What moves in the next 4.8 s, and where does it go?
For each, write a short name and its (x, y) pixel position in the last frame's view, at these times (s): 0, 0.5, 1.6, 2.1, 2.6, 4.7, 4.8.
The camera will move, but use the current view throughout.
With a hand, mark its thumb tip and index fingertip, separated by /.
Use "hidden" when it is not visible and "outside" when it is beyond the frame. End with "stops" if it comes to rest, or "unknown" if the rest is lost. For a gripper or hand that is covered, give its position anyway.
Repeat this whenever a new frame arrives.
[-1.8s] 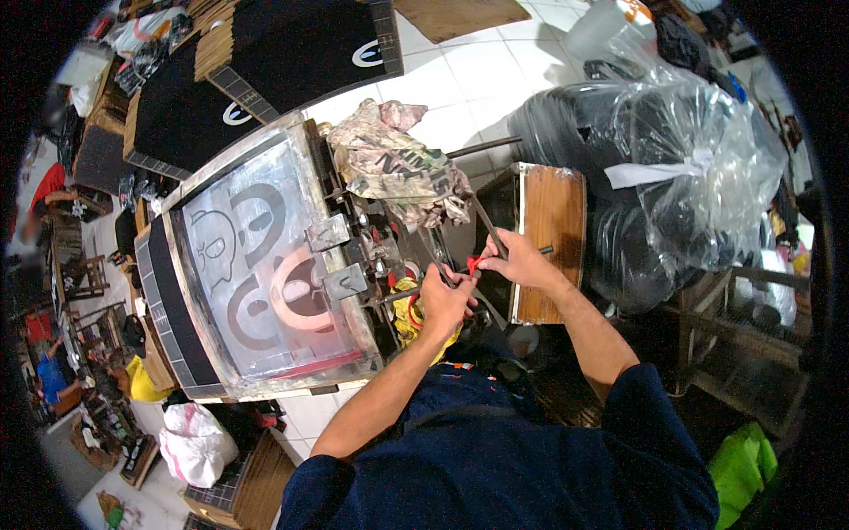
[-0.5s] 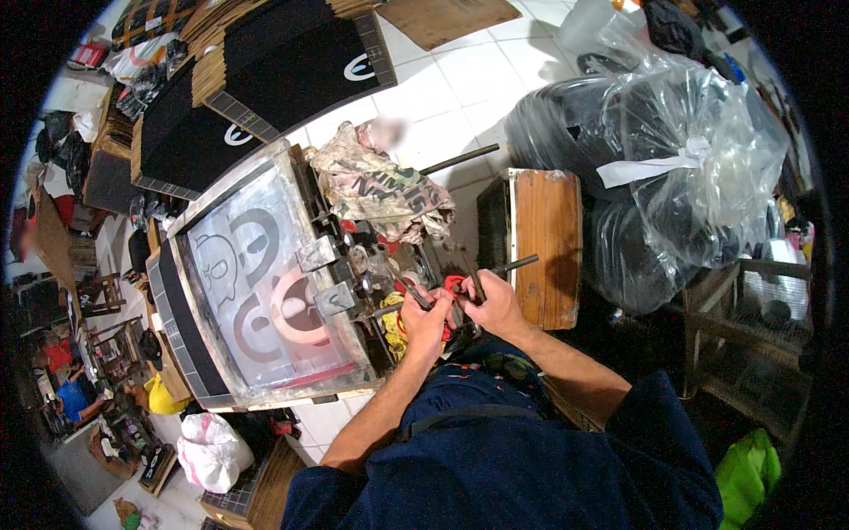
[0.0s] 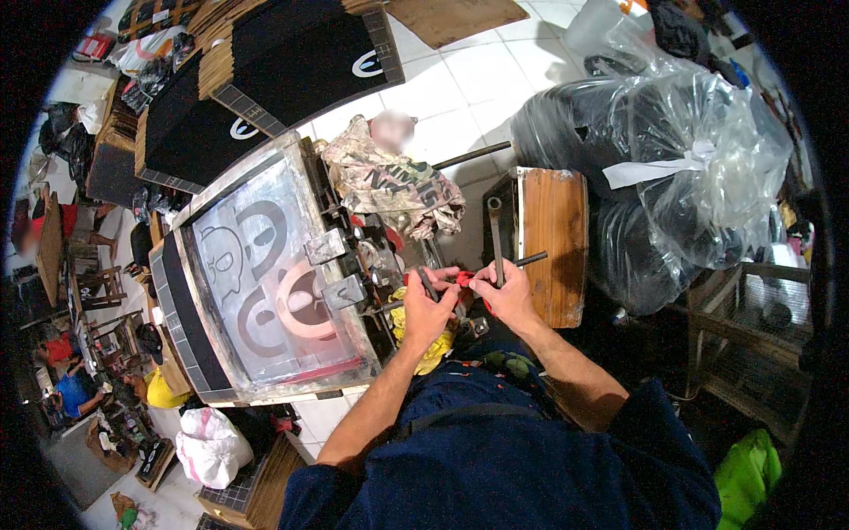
dark metal ring wrench: (497, 249) (542, 233) (682, 168) (800, 303) (797, 246) (358, 283) (367, 276)
dark metal ring wrench: (428, 285) (416, 273) (159, 439) (237, 490) (248, 451) (265, 278) (284, 278)
red cord: (464, 278) (487, 271) (446, 321) (401, 514) (442, 501) (389, 309) (381, 318)
left hand: (455, 284)/(436, 278) (432, 284)/(427, 277) (142, 409)/(130, 394) (213, 481)/(205, 465) (259, 463)/(242, 428) (303, 259)/(308, 258) (315, 257)/(322, 258)
right hand: (474, 283)/(494, 282) (517, 250)/(528, 261) (646, 176)/(656, 195) (793, 292)/(776, 240) (793, 265)/(784, 149) (413, 318)/(390, 301) (401, 312)/(400, 312)

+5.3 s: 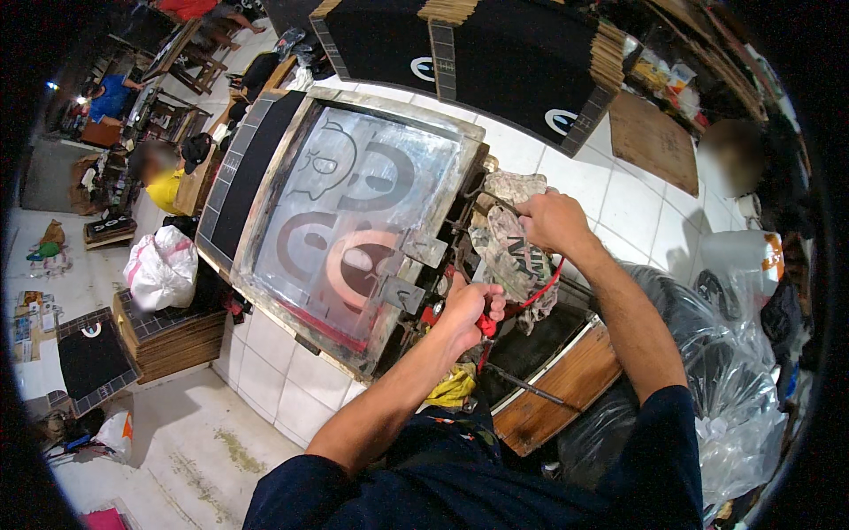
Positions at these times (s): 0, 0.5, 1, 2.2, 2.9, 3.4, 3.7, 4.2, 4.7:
dark metal ring wrench: (512, 208) (497, 216) (499, 216) (501, 218) (502, 215) (514, 229) (516, 226) (528, 205) (561, 211)
dark metal ring wrench: (462, 281) (471, 273) (470, 271) (473, 266) (473, 259) (465, 264) (486, 284) (319, 329) (323, 314)
red cord: (531, 301) (522, 288) (522, 287) (521, 283) (520, 283) (499, 309) (527, 281) (457, 359) (460, 357)
left hand: (490, 288)/(485, 283) (493, 276)/(490, 266) (492, 276)/(470, 261) (490, 259)/(455, 258) (493, 262)/(483, 255) (473, 245)/(476, 245) (507, 281)/(498, 276) (326, 328)/(332, 328) (333, 319)/(339, 315)
right hand: (530, 223)/(524, 216) (519, 219)/(509, 216) (519, 219)/(516, 218) (520, 224)/(517, 219) (493, 209)/(498, 179) (531, 240)/(522, 225) (532, 232)/(524, 223) (541, 214)/(540, 206) (565, 229)/(568, 221)

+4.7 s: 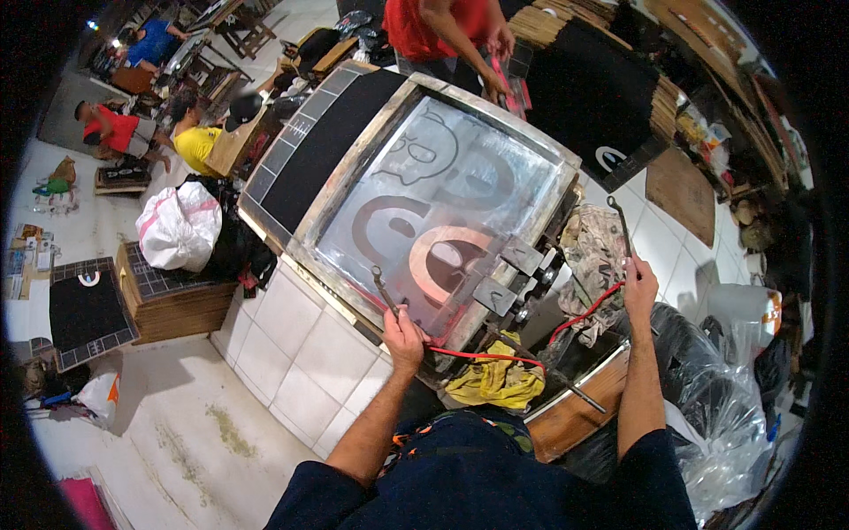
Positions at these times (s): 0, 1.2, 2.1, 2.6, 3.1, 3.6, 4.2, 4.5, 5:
dark metal ring wrench: (627, 245) (607, 236) (617, 233) (613, 235) (607, 227) (604, 243) (606, 233) (606, 236) (624, 239)
dark metal ring wrench: (391, 303) (401, 308) (410, 318) (394, 329) (376, 403) (375, 424) (372, 411) (387, 399) (449, 332)
red cord: (531, 362) (525, 356) (515, 362) (525, 362) (565, 312) (509, 380) (520, 384) (529, 387) (561, 386)
left hand: (403, 310)/(407, 307) (411, 322)/(410, 321) (415, 326)/(415, 327) (400, 332)/(404, 337) (388, 407)/(387, 405) (385, 438)/(381, 439) (384, 428)/(392, 411) (401, 406)/(407, 392) (452, 344)/(470, 323)
right hand: (629, 261)/(630, 254) (612, 248)/(615, 241) (621, 250)/(624, 242) (615, 248)/(619, 239) (608, 247)/(610, 238) (608, 252)/(611, 242) (607, 253)/(611, 241) (607, 251)/(610, 240) (626, 260)/(629, 247)

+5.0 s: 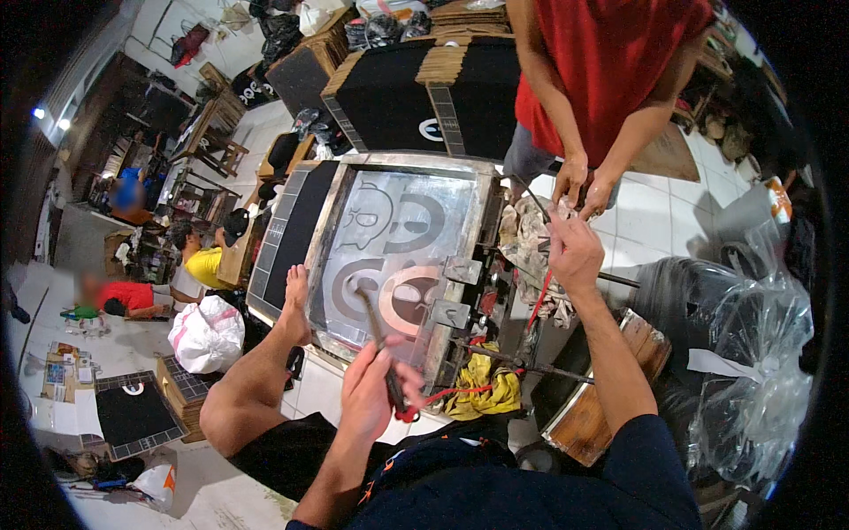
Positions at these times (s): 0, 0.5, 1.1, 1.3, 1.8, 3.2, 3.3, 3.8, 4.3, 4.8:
dark metal ring wrench: (544, 212) (534, 216) (531, 232) (530, 235) (529, 233) (481, 192) (481, 192) (481, 194) (491, 192) (506, 204)
dark metal ring wrench: (381, 344) (497, 294) (502, 283) (507, 281) (504, 273) hidden hidden hidden (525, 283) (526, 287)
red cord: (520, 370) (545, 295) (557, 286) (558, 284) (554, 282) (508, 249) (508, 249) (509, 254) (517, 257) (526, 256)
left hand: (384, 353)/(401, 334) (515, 298)/(510, 296) (517, 273)/(513, 278) (523, 272)/(521, 275) (516, 259)/(517, 265) (583, 274)/(576, 257) (585, 269)/(578, 255) (591, 279)/(584, 260) (532, 268)/(528, 284) (532, 278)/(537, 282)
right hand: (556, 229)/(553, 217) (545, 224)/(543, 220) (546, 237)/(538, 230) (547, 240)/(539, 232) (546, 234)/(542, 232) (467, 176)/(458, 193) (468, 175)/(459, 194) (467, 176)/(466, 196) (504, 217)/(500, 212) (522, 208)/(523, 203)

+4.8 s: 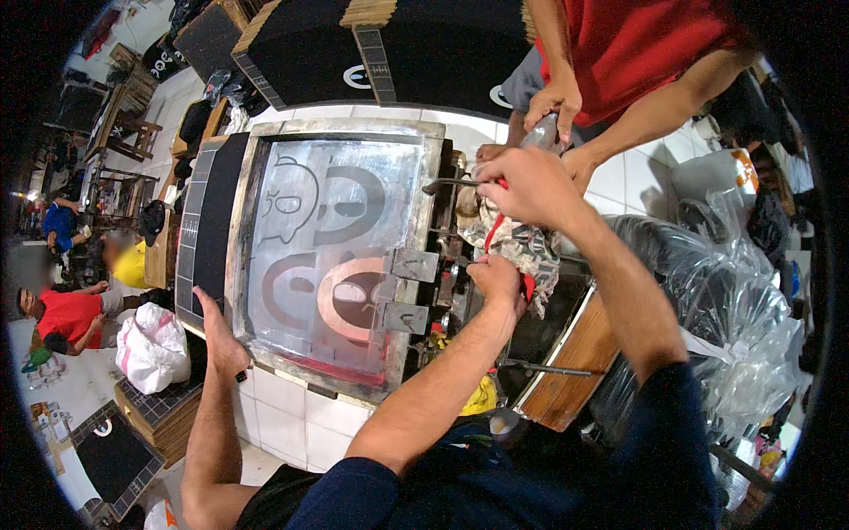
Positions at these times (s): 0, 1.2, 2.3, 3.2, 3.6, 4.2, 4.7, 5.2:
dark metal ring wrench: (470, 183) (475, 336) (470, 334) (449, 357) (448, 354) (448, 357) (442, 353) (438, 353)
dark metal ring wrench: (486, 266) (427, 407) (406, 386) (443, 368) (441, 380) (430, 390) (437, 374) (440, 372)
red cord: (490, 238) (445, 378) (427, 392) (447, 368) (443, 375) (447, 380) (443, 369) (442, 366)
left hand: (493, 256)/(498, 258) (436, 405)/(436, 403) (408, 377)/(407, 387) (472, 375)/(465, 372) (460, 384)/(457, 379) (446, 381)/(449, 388) (464, 375)/(456, 372) (467, 366)/(452, 359)
right hand: (491, 190)/(490, 181) (492, 350)/(485, 337) (495, 349)/(482, 336) (459, 358)/(465, 350) (467, 349)/(468, 345) (465, 351)/(467, 347) (457, 355)/(462, 350) (457, 364)/(455, 353)

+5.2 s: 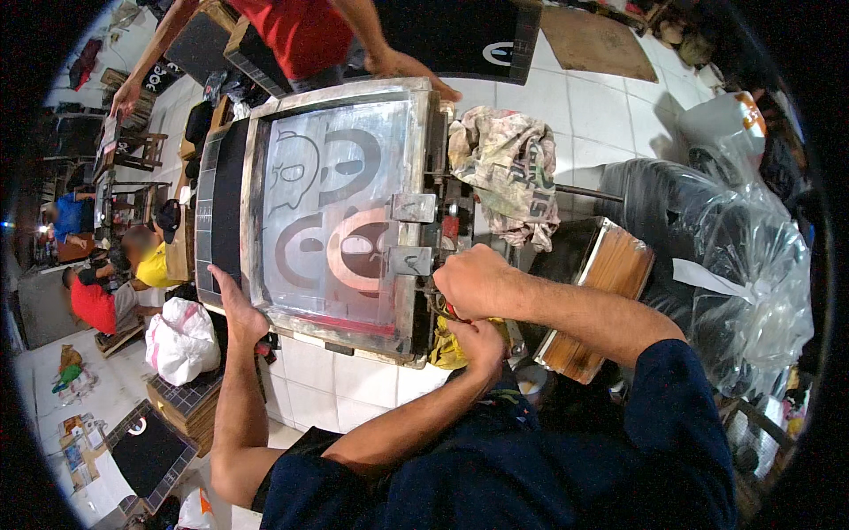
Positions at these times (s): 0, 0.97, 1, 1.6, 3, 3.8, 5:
dark metal ring wrench: (443, 291) (447, 298) (448, 298) (445, 291) (479, 266) (599, 86) (589, 97)
dark metal ring wrench: (452, 318) (435, 343) (433, 340) (446, 326) (433, 331) (417, 359) (435, 185)
red cord: (451, 309) (443, 330) (441, 330) (457, 341) (463, 324) (514, 263) (501, 208)
left hand: (478, 310)/(464, 304) (444, 333)/(445, 335) (441, 335)/(442, 336) (461, 324)/(462, 325) (443, 333)/(441, 338) (423, 360)/(424, 329) (442, 184)/(443, 172)
right hand: (463, 302)/(460, 291) (466, 302)/(467, 290) (466, 301)/(467, 290) (464, 299)/(462, 287) (497, 269)/(500, 264) (602, 82)/(593, 83) (618, 126)/(595, 113)

